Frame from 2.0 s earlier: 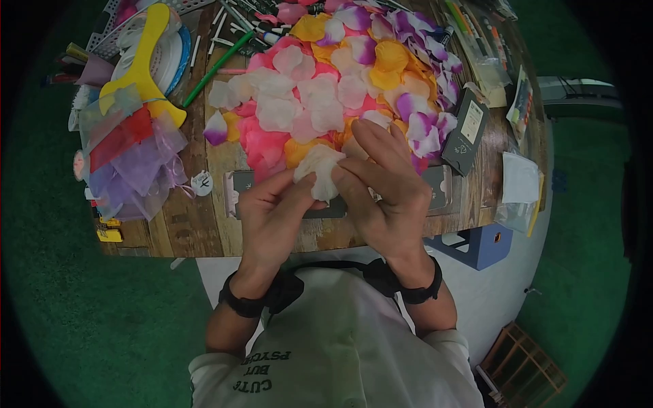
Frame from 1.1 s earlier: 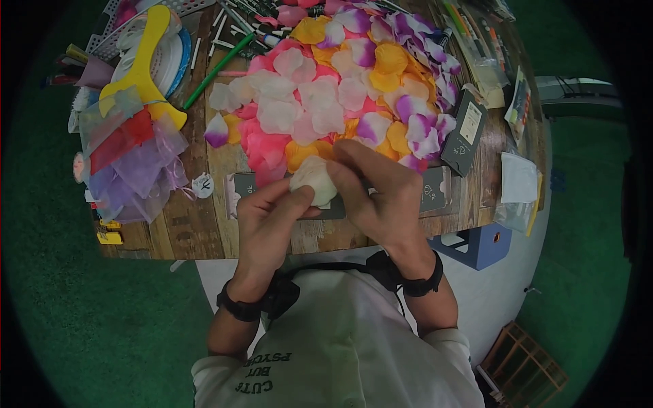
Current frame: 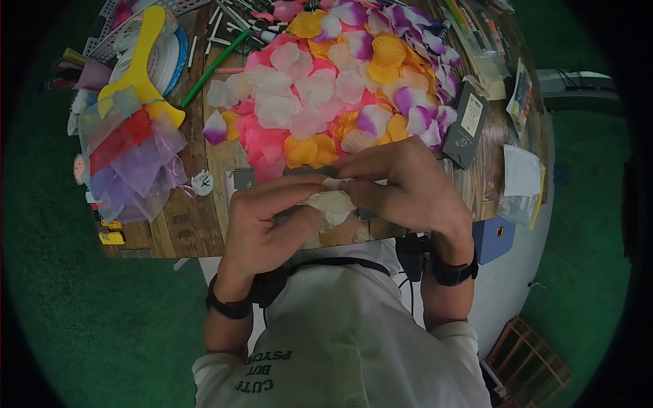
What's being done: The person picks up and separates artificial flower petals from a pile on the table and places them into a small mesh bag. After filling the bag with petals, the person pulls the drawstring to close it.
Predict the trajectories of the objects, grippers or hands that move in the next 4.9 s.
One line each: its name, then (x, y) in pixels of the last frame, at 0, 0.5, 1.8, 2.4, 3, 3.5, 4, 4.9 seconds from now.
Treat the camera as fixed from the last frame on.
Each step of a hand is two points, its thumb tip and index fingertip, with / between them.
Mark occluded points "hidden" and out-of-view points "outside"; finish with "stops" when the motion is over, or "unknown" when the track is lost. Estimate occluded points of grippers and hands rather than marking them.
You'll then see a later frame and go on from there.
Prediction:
stack of white fabric petals: (332, 205) (322, 184) (325, 175) (270, 174) (274, 177) (269, 175) (277, 175) (294, 184)
white fabric petal: (335, 184) (333, 154) hidden hidden hidden hidden hidden hidden
white fabric petal: (274, 109) (274, 109) (274, 109) (274, 109) (270, 115) (267, 110) (275, 179) hidden
left hand: (311, 213)/(327, 188) (304, 194)/(312, 169) (327, 187)/(321, 157) (254, 180)/(261, 162) (259, 183)/(266, 165) (254, 181)/(261, 163) (260, 181)/(272, 163) (283, 189)/(291, 172)
right hand: (357, 192)/(349, 180) (352, 169)/(343, 151) (342, 177)/(345, 149) (296, 116)/(293, 85) (286, 112)/(292, 100) (282, 102)/(278, 85) (307, 181)/(281, 168) (333, 188)/(307, 176)

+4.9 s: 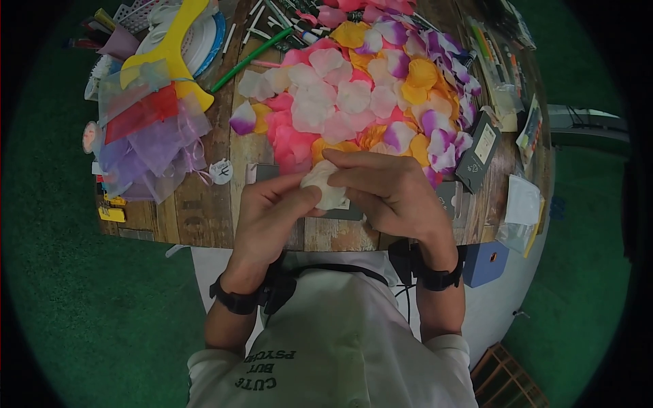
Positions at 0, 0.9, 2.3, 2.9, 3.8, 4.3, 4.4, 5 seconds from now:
stack of white fabric petals: (323, 186) (309, 182) (332, 177) (310, 168) (315, 182) (326, 180) (328, 183) (314, 175)
white fabric petal: (353, 96) (355, 95) (332, 172) hidden hidden hidden hidden hidden
white fabric petal: (311, 113) (311, 113) (311, 113) (311, 113) (315, 188) (330, 186) (332, 188) hidden
left hand: (312, 189)/(320, 174) (297, 186)/(305, 173) (317, 179)/(324, 161) (304, 175)/(311, 163) (305, 185)/(316, 172) (314, 183)/(322, 169) (317, 187)/(325, 172) (309, 184)/(313, 171)
right hand: (360, 195)/(338, 179) (365, 103)/(375, 84) (349, 172)/(352, 148) (344, 142)/(346, 125) (351, 185)/(324, 173) (337, 183)/(340, 139) (340, 185)/(338, 148) (333, 168)/(339, 141)

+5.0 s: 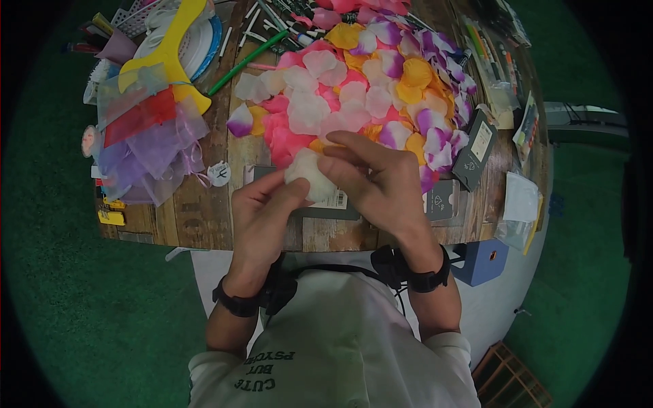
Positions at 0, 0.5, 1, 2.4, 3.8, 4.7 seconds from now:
stack of white fabric petals: (310, 175) (270, 174) (286, 171) (275, 172) (327, 164) (282, 163)
pink fabric petal: hidden hidden (333, 98) (240, 111) stops
white fabric petal: (308, 113) (307, 103) hidden (327, 92) (330, 159) hidden
left hand: (305, 184)/(310, 171) (260, 181)/(267, 169) (275, 180)/(282, 168) (265, 180)/(274, 169) (316, 182)/(326, 157) (270, 173)/(279, 161)
right hand: (329, 168)/(334, 141) (313, 129)/(310, 120) (360, 104)/(352, 93) (347, 97)/(345, 84) (333, 168)/(336, 135) (307, 92)/(310, 84)

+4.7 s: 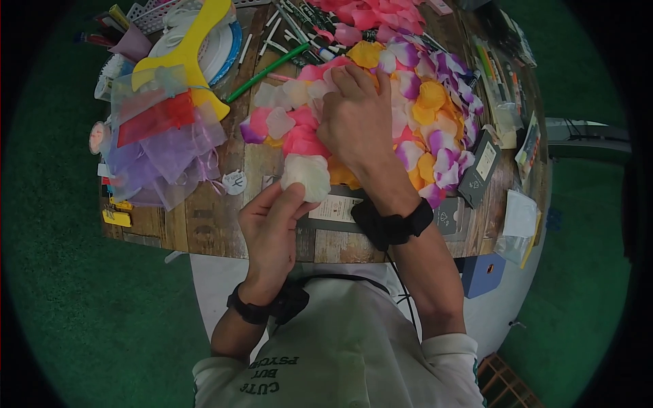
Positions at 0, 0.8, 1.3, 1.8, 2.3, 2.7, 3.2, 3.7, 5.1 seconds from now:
stack of white fabric petals: (305, 177) (331, 193) (334, 182) (339, 189) (360, 204) (364, 207) (339, 189) (291, 174) (342, 182)
white fabric petal: hidden (332, 199) (340, 186) (372, 213) (363, 210) hidden hidden hidden hidden
white fabric petal: hidden (322, 103) (322, 103) (322, 103) (322, 103) (322, 103) (322, 103) (318, 99) (344, 184)
left hand: (294, 187)/(301, 175) (319, 199)/(331, 184) (319, 194)/(325, 177) (329, 195)/(334, 180) (348, 207)/(355, 196) (354, 212)/(360, 197) (332, 198)/(335, 180) (281, 183)/(286, 170) (331, 196)/(334, 175)
right hand: (329, 108)/(331, 100) (368, 196)/(351, 185) (350, 194)/(354, 163) (396, 210)/(391, 187) (379, 207)/(381, 176) (369, 210)/(370, 181) (354, 179)/(358, 158) (324, 121)/(324, 108) (343, 190)/(345, 153)

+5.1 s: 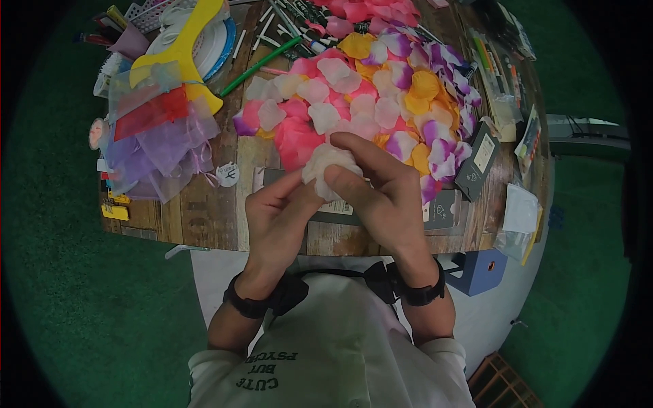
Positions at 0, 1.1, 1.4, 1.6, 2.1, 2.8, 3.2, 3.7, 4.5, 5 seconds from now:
stack of white fabric petals: (330, 170) (288, 163) (288, 162) (298, 166) (315, 172) (330, 174) (338, 183) (348, 188) (320, 177) (304, 183)
white fabric petal: (313, 90) hidden hidden (306, 113) (318, 175) (372, 186) (343, 185) hidden hidden hidden
left hand: (318, 184)/(322, 164) (274, 170)/(282, 160) (274, 172)/(282, 162) (279, 171)/(288, 161) (301, 182)/(309, 166) (316, 181)/(321, 168) (324, 193)/(331, 173) (333, 197)/(335, 174) (312, 188)/(318, 174) (300, 191)/(301, 165)
right hand: (330, 178)/(332, 142) (312, 106)/(315, 96) (332, 100)/(330, 93) (343, 130)/(334, 114) (354, 171)/(345, 145) (381, 178)/(377, 154) (358, 179)/(358, 159) (361, 184)/(356, 160) (338, 182)/(340, 150) (319, 186)/(314, 167)

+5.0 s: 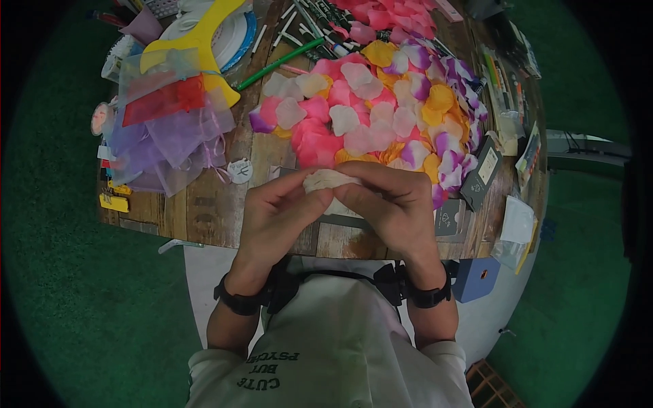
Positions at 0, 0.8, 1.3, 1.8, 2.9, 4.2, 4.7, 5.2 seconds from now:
stack of white fabric petals: (329, 186) (282, 181) (295, 188) (285, 185) (328, 220) (350, 201) (350, 209) (365, 233)
left hand: (325, 193)/(324, 167) (269, 187)/(268, 168) (285, 197)/(286, 174) (277, 195)/(275, 172) (309, 233)/(316, 210) (335, 208)/(340, 186) (347, 225)/(350, 187) (341, 233)/(350, 210)
right hand: (346, 189)/(341, 170) (298, 116)/(309, 106) (312, 115)/(312, 108) (307, 109)/(310, 102) (353, 226)/(339, 178) (367, 200)/(369, 172) (373, 215)/(375, 193) (392, 257)/(397, 205)

